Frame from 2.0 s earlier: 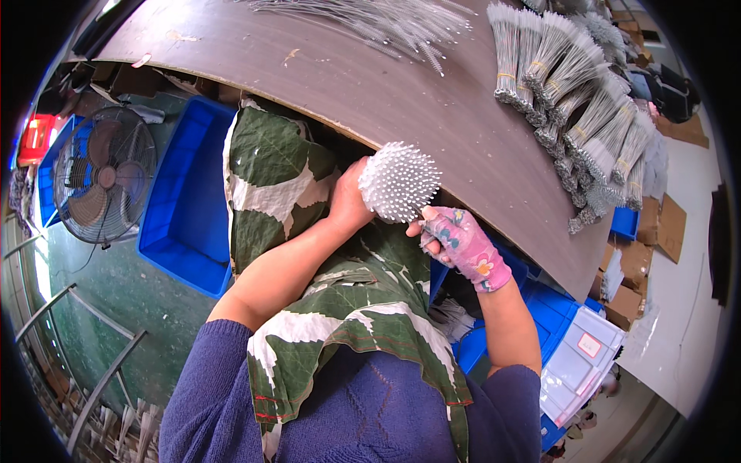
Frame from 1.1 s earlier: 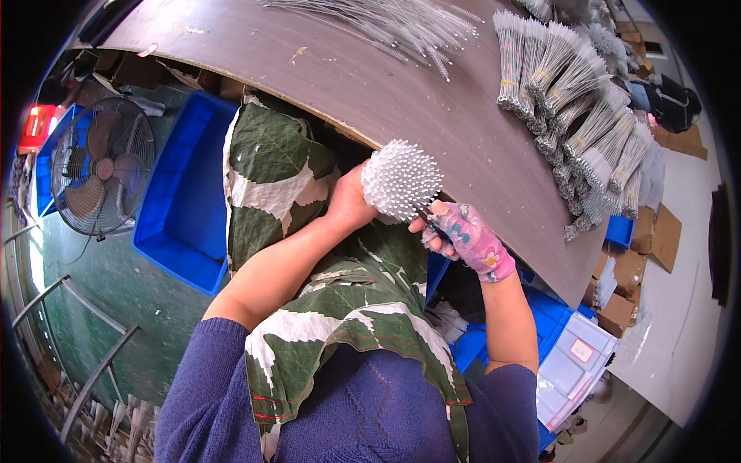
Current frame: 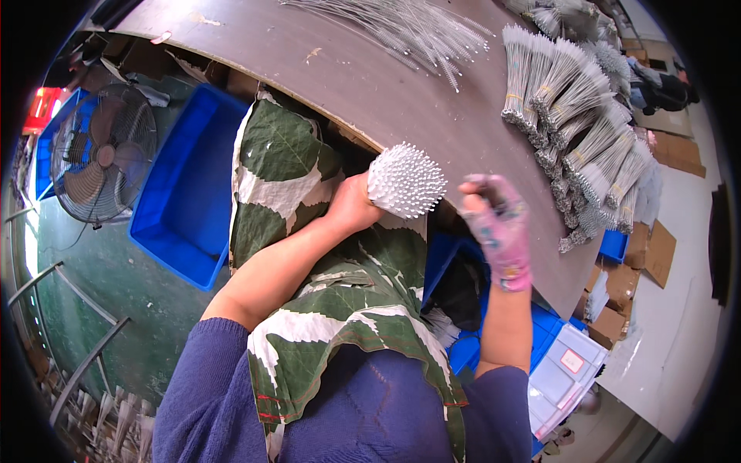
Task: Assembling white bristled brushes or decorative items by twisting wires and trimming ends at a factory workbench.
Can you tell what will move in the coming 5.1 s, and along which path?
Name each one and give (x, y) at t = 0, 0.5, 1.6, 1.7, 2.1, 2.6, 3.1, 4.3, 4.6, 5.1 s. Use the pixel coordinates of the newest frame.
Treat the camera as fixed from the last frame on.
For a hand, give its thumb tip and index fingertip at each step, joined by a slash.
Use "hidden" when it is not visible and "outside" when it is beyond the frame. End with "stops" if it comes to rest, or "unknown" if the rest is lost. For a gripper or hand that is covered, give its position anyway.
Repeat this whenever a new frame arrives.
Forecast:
bundle of white wire brushes: (406, 181) (405, 181) (411, 189) (407, 187) (420, 185) (418, 187) (414, 184) (411, 185) (415, 189) (415, 194)
blue-handled thread snips: (436, 219) (437, 206) (515, 113) (514, 126) (471, 207) (453, 224) (444, 217) (433, 210) (448, 214) (444, 225)
left hand: (388, 198)/(388, 178) (399, 205)/(397, 173) (400, 206)/(398, 182) (394, 203)/(391, 182) (404, 213)/(406, 193) (399, 201)/(395, 182) (395, 208)/(398, 187) (396, 209)/(400, 187) (399, 207)/(403, 181) (394, 205)/(391, 186)
right hand: (467, 199)/(470, 180) (433, 212)/(429, 187) (531, 55)/(531, 54) (534, 74)/(537, 69) (442, 228)/(470, 165) (458, 221)/(461, 232) (446, 211)/(455, 219) (438, 206)/(456, 203) (449, 198)/(455, 222) (446, 213)/(445, 235)

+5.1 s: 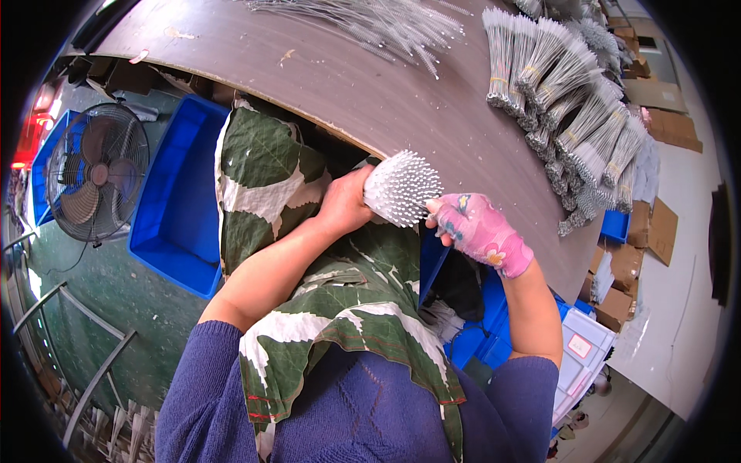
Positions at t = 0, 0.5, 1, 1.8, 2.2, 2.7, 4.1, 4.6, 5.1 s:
blue-handled thread snips: (430, 216) (429, 216) (432, 213) (425, 207) (430, 209) (425, 211) (439, 204) (443, 191) (454, 222)
left hand: (381, 200)/(376, 181) (377, 200)/(374, 178) (383, 199)/(377, 177) (382, 201)/(377, 176) (380, 200)/(375, 178) (379, 200)/(376, 177) (399, 227)/(381, 190) (392, 211)/(390, 186) (395, 212)/(396, 185)
right hand: (430, 204)/(433, 227) (429, 205)/(428, 227) (437, 208)/(443, 217) (419, 215)/(445, 209) (432, 202)/(438, 222) (425, 204)/(445, 216) (433, 211)/(433, 193) (429, 198)/(426, 196) (427, 242)/(445, 178)

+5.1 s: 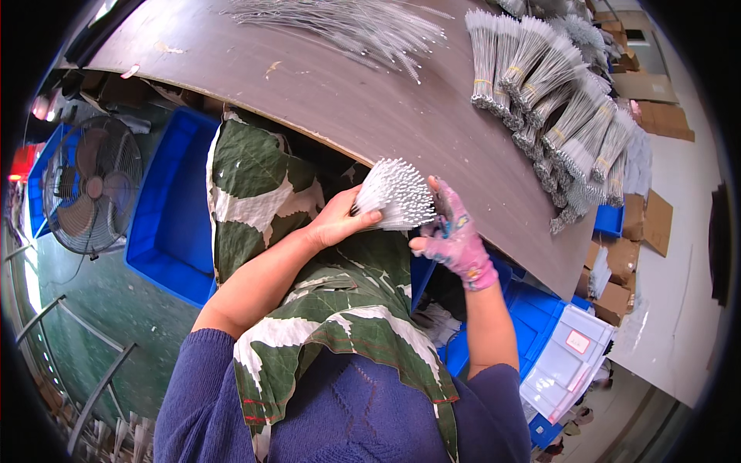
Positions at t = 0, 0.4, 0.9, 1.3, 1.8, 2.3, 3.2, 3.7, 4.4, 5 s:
bundle of white wire brushes: (394, 196) (388, 190) (367, 182) (369, 181) (371, 181) (374, 186) stops
blue-handled thread snips: (441, 225) (430, 218) (410, 209) (429, 220) (413, 206) (413, 209) (402, 220) (395, 228) (396, 233) (392, 229)
left hand: (383, 217)/(384, 190) (382, 239)/(369, 164) (371, 196)/(366, 178) (365, 195)/(362, 181) (365, 197)/(359, 183) (371, 198)/(361, 175) (365, 193)/(353, 174) stops
right hand: (415, 246)/(431, 181) (383, 224)/(419, 182) (380, 217)/(412, 164) (440, 197)/(414, 216) (410, 200)/(423, 221) (416, 201)/(423, 224) (401, 210)/(405, 235) (394, 217)/(399, 239) (398, 221)/(402, 245) (392, 224)/(406, 236)

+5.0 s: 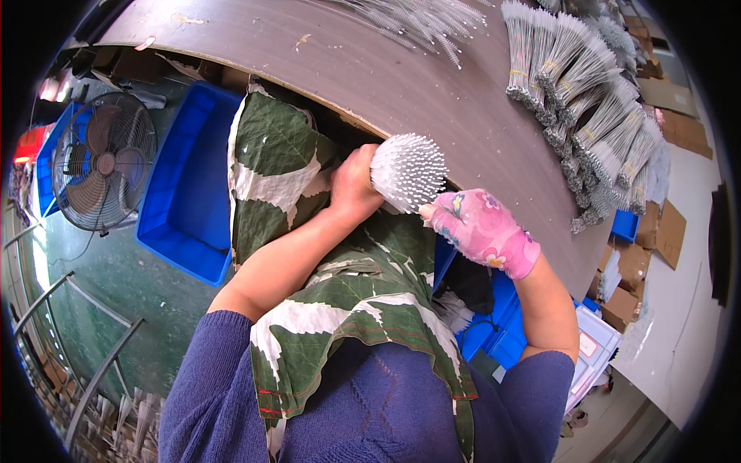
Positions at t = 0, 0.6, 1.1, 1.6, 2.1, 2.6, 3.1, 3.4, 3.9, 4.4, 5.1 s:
blue-handled thread snips: (424, 216) (432, 222) (428, 214) (426, 211) (453, 194) (448, 205) (458, 209) (443, 209) (448, 188) (443, 182) (451, 182)
left hand: (391, 176)/(380, 154) (388, 176)/(380, 153) (395, 181)/(386, 156) (393, 179)/(387, 158) (399, 180)/(390, 148) (399, 192)/(398, 164) (390, 174)/(388, 160) (390, 176)/(387, 161) (393, 174)/(389, 157) (397, 175)/(393, 150) (398, 175)/(392, 150)
right hand: (426, 211)/(437, 225) (437, 219)/(444, 233) (429, 201)/(431, 227) (427, 202)/(426, 220) (438, 205)/(451, 165) (418, 212)/(434, 163) (470, 185)/(438, 197) (453, 193)/(430, 215) (448, 182)/(463, 191) (441, 177)/(466, 180) (454, 175)/(473, 192)

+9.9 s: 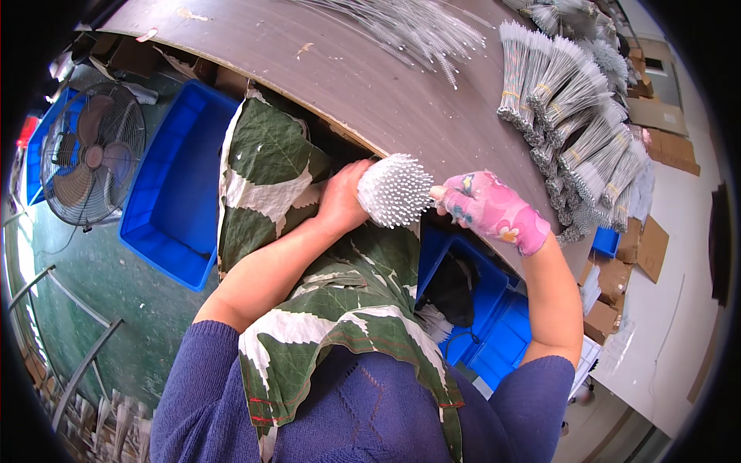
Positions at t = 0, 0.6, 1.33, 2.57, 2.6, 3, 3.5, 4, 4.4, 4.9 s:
bundle of white wire brushes: (395, 190) (393, 188) (402, 182) (383, 184) (383, 184) (378, 188) (382, 187) (393, 200) (378, 230) (378, 230)
blue-handled thread snips: (434, 201) (433, 217) (440, 232) (474, 194) (476, 190) (444, 180) (447, 183) (528, 181) (540, 168) (691, 243)
single thin wire brush: hidden hidden hidden hidden hidden hidden hidden (480, 160) (510, 134) (701, 197)
left hand: (382, 191)/(376, 170) (386, 196)/(379, 173) (395, 228)/(393, 182) (381, 214)/(377, 187) (382, 215)/(377, 187) (379, 224)/(378, 193) (382, 218)/(379, 191) (385, 204)/(372, 142) (497, 152)/(487, 144) (704, 203)/(688, 208)
right hand: (435, 193)/(450, 209) (430, 194)/(427, 230) (461, 199)/(421, 226) (450, 204)/(443, 202) (455, 194)/(448, 192) (433, 192)/(429, 175) (443, 173)/(444, 166) (517, 148)/(516, 134) (519, 136)/(524, 129) unknown

